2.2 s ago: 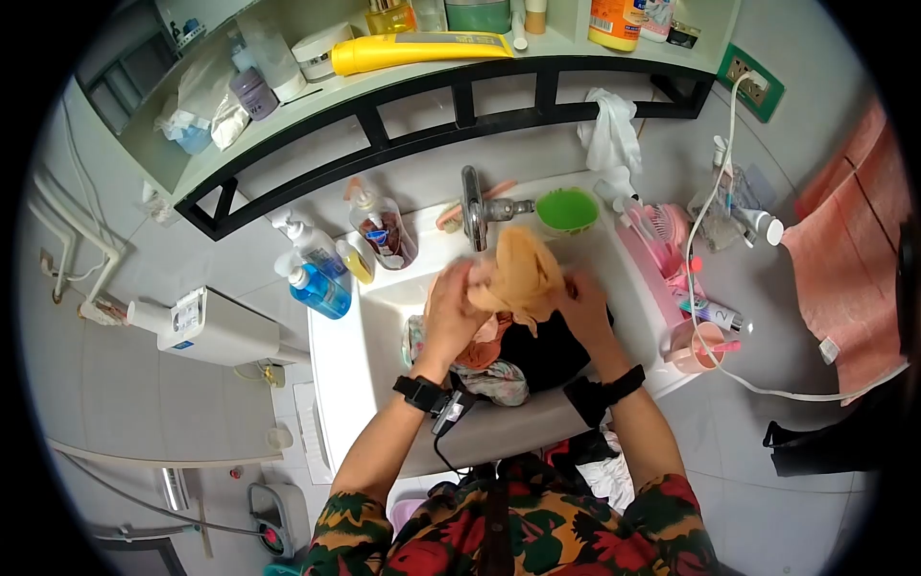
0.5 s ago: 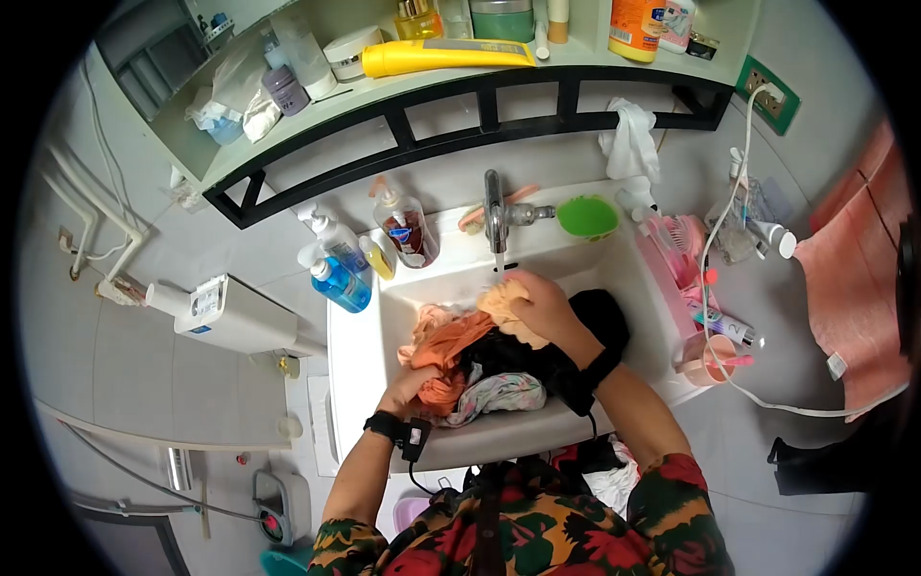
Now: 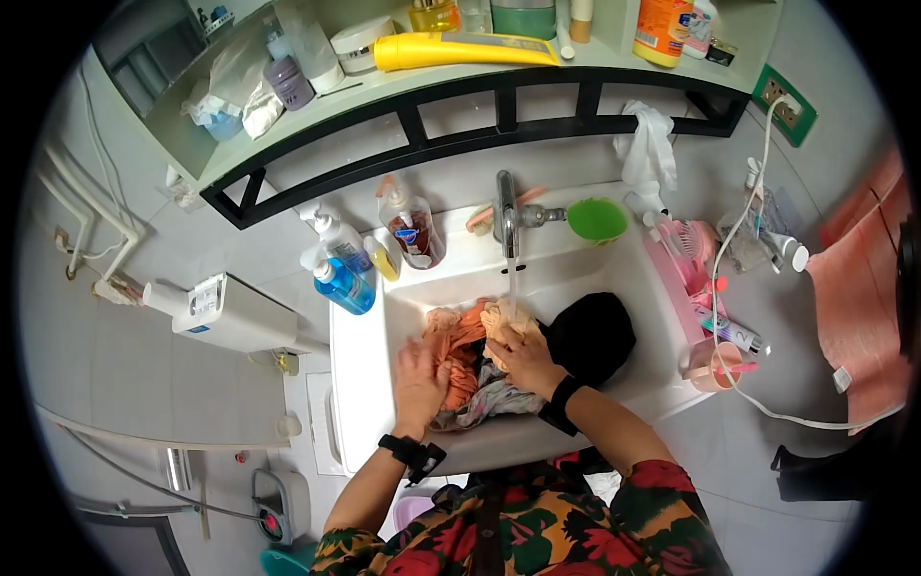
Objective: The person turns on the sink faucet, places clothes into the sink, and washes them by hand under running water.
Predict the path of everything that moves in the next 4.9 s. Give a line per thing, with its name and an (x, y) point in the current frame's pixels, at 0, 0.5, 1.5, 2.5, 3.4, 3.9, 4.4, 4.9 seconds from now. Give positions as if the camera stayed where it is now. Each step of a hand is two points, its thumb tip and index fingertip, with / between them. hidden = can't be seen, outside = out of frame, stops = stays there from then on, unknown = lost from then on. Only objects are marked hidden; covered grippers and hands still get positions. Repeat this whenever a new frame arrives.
beige garment: (507, 328) (507, 312) (520, 305) (543, 311) (529, 312) (529, 313) (531, 303) (523, 302)
orange garment: (458, 353) (457, 339) (484, 362) (484, 362) (484, 362) (484, 362) (462, 321) (460, 320)
left hand: (454, 368)/(433, 342) (476, 369)/(466, 321) (506, 308)/(503, 295) (511, 294)/(514, 299) (471, 294)/(464, 281) (482, 330)/(472, 299) (510, 344)/(508, 321) (510, 338)/(508, 318)
right hand: (511, 368)/(492, 336) (518, 345)/(492, 322) (543, 311)/(540, 286) (560, 290)/(553, 261) (579, 307)/(584, 292) (566, 312)/(562, 291) (530, 340)/(532, 309) (533, 336)/(535, 305)

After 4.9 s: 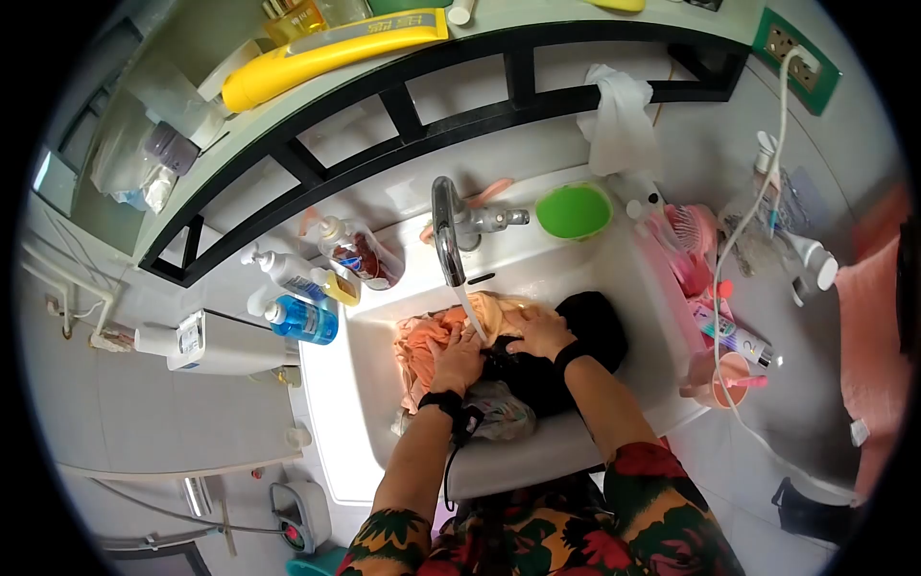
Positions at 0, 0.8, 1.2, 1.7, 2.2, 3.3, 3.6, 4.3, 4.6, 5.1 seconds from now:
beige garment: (497, 312) (439, 351) (471, 335) (478, 317) (480, 336) (516, 322) (525, 300) (500, 359) (507, 360) (494, 384)
left hand: (484, 354)/(483, 331) (359, 334)/(360, 335) (474, 385)/(479, 351) (481, 350)/(486, 324) (422, 346)/(435, 328) (457, 318)/(458, 300) (476, 332)/(474, 324) (468, 322)/(497, 322) (470, 360)/(490, 345) (496, 401)/(483, 359)
right hand: (510, 350)/(512, 314) (535, 317)/(525, 301) (505, 366)/(503, 328) (501, 326)/(504, 311) (544, 319)/(541, 312) (549, 318)/(554, 308) (526, 292)/(535, 278) (508, 381)/(502, 346) (547, 316)/(540, 308) (489, 341)/(488, 323)

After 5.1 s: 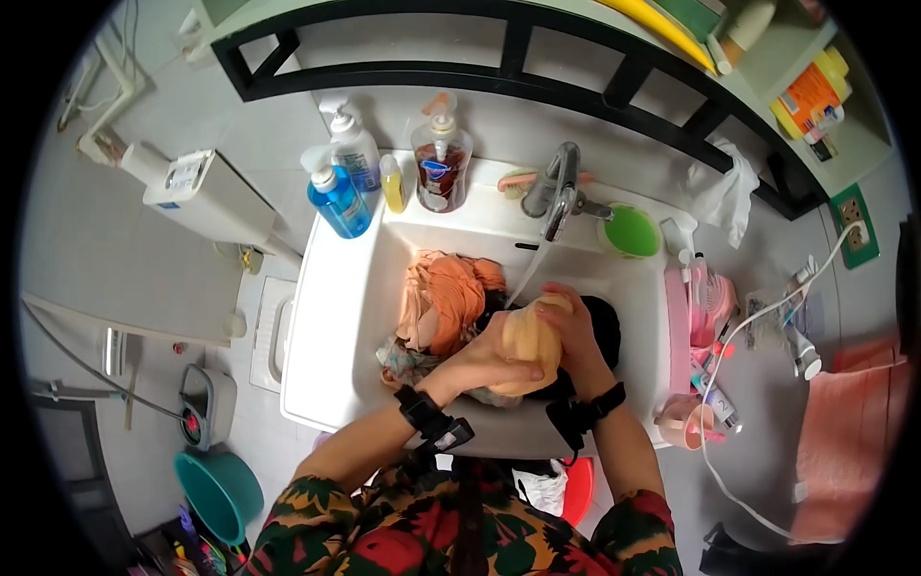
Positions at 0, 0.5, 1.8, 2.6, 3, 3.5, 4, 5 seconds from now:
beige garment: (528, 346) (508, 329) (568, 285) (551, 294) (533, 305) (537, 287) (537, 306) (519, 298)
orange garment: (455, 292) (455, 292) (455, 292) (455, 304) (442, 271) (443, 264) (439, 311) (448, 269)
small black garment: (494, 304) (494, 304) (518, 329) (482, 275) (490, 297) (499, 283) (481, 304) (494, 261)
left hand: (532, 362)/(525, 319) (525, 353)/(503, 327) (493, 318)/(496, 311) (452, 243)/(462, 235) (483, 340)/(498, 295) (484, 317)/(504, 285) (464, 313)/(467, 294) (483, 325)/(497, 278)
right hand: (542, 304)/(542, 288) (511, 308)/(515, 303) (612, 279)/(610, 269) (588, 277)/(587, 276) (507, 354)/(518, 302) (517, 325)/(515, 295) (551, 309)/(548, 283) (520, 315)/(518, 293)

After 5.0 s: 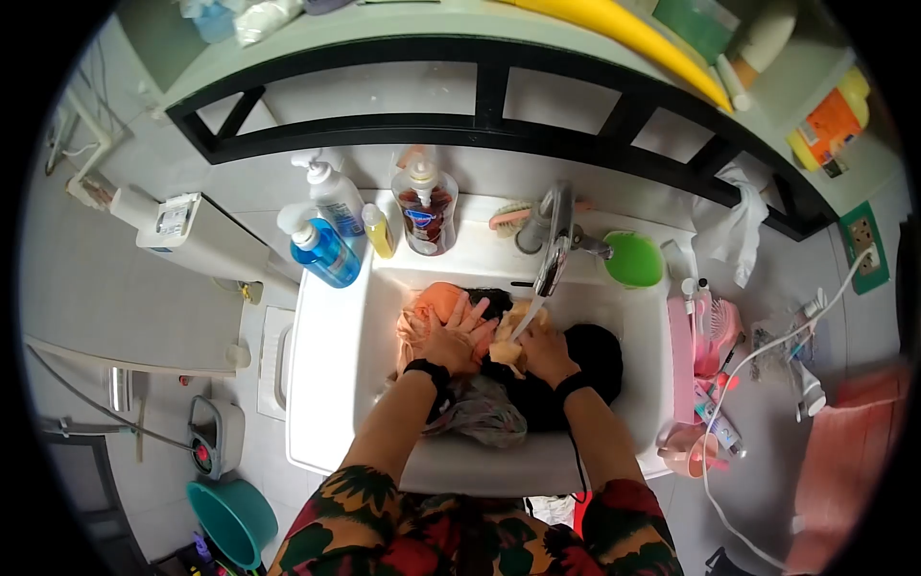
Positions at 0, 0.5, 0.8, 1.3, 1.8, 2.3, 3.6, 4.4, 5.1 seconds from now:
beige garment: (518, 334) (525, 352) (526, 331) (532, 340) (538, 349) (544, 358) (516, 363) (515, 389) (496, 416)
left hand: (481, 367)/(494, 319) (497, 340)/(499, 331) (457, 292)/(469, 282) (511, 346)/(507, 343) (458, 339)/(463, 337) (508, 341)/(518, 336) (523, 390)/(501, 354) (507, 396)/(518, 378) (516, 460)/(520, 458)
right hand: (520, 351)/(517, 329) (555, 367)/(569, 344) (590, 368)/(601, 349) (567, 324)/(571, 313) (460, 342)/(455, 324) (554, 387)/(558, 349) (515, 340)/(520, 334) (532, 341)/(516, 341) (492, 402)/(481, 406)

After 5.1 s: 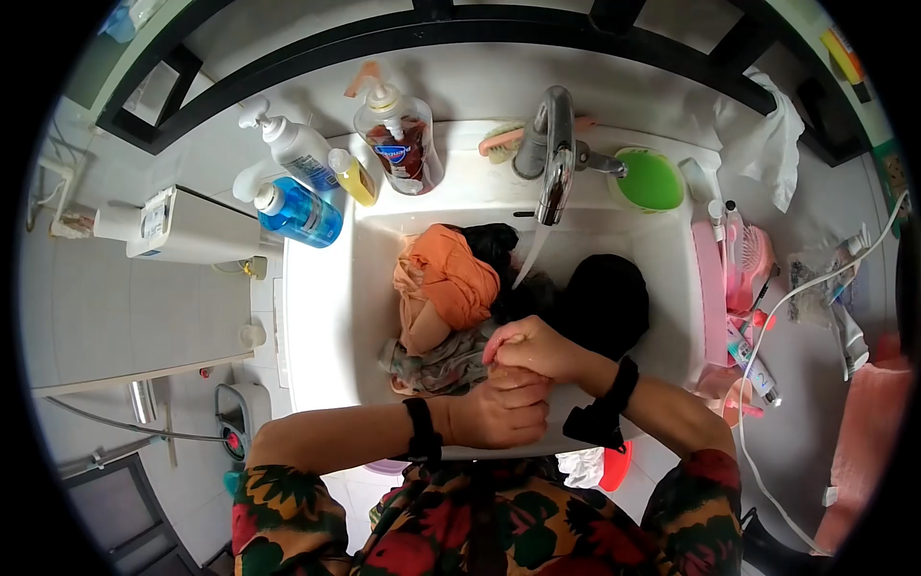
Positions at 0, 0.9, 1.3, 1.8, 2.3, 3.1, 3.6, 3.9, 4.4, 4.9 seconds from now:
beige garment: (507, 372) (467, 335) (328, 303) stops
orange garment: (449, 274) (449, 274) (449, 274) (449, 274) (449, 274) (449, 274) (449, 274) (449, 274) (469, 254) (456, 258)
pale floral garment: (443, 363) (443, 363) (446, 364) (473, 341) (531, 287) (519, 263) (560, 307) (561, 281) (554, 257) (549, 272)
left hand: (532, 422)/(536, 420) (441, 344)/(437, 305) (295, 303)/(294, 299) (445, 357)/(440, 321) (489, 291)/(492, 244) (508, 296)/(520, 278) (532, 309)/(543, 292) (535, 299)/(531, 265) (539, 311)/(540, 285) (496, 303)/(517, 273)
right hand: (501, 355)/(489, 361) (489, 295)/(483, 292) (493, 386)/(487, 350) (500, 373)/(476, 336) (608, 298)/(588, 261) (547, 298)/(547, 272) (608, 324)/(617, 298) (598, 307)/(602, 271) (552, 305)/(553, 271) (575, 300)/(568, 283)

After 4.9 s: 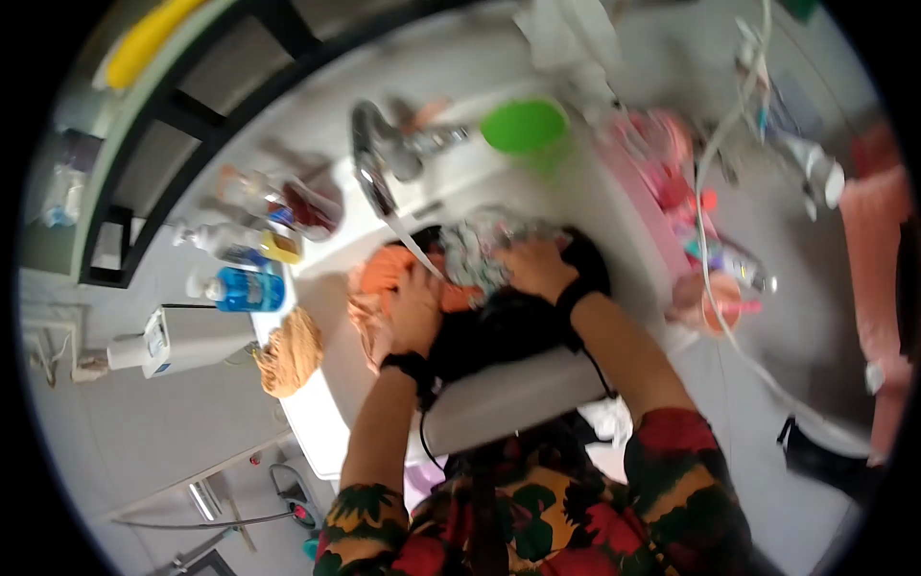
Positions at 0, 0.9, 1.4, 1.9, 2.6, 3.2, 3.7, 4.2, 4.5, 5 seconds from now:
orange garment: (391, 276) (351, 289) (349, 288) (359, 305) stops
pale floral garment: (482, 253) (461, 279) (456, 265) (448, 297) (470, 262) (472, 261) (478, 296) (480, 261) (469, 239) (490, 248)
small black garment: (424, 239) (393, 270) (396, 267) (389, 269) stops
left hand: (433, 301)/(439, 268) (417, 327)/(398, 275) (416, 312)/(395, 260) (469, 288)/(453, 246) (468, 314)/(469, 279) (458, 298)/(466, 288) (375, 284)/(374, 258) (462, 304)/(456, 267) (482, 292)/(471, 259) (469, 302)/(463, 286)
right hand: (512, 269)/(499, 257) (496, 293)/(471, 266) (491, 256)/(472, 237) (466, 294)/(446, 242) (508, 291)/(497, 257) (512, 270)/(502, 261) (539, 236)/(539, 217) (489, 308)/(482, 260) (493, 273)/(483, 257) (469, 285)/(476, 277)

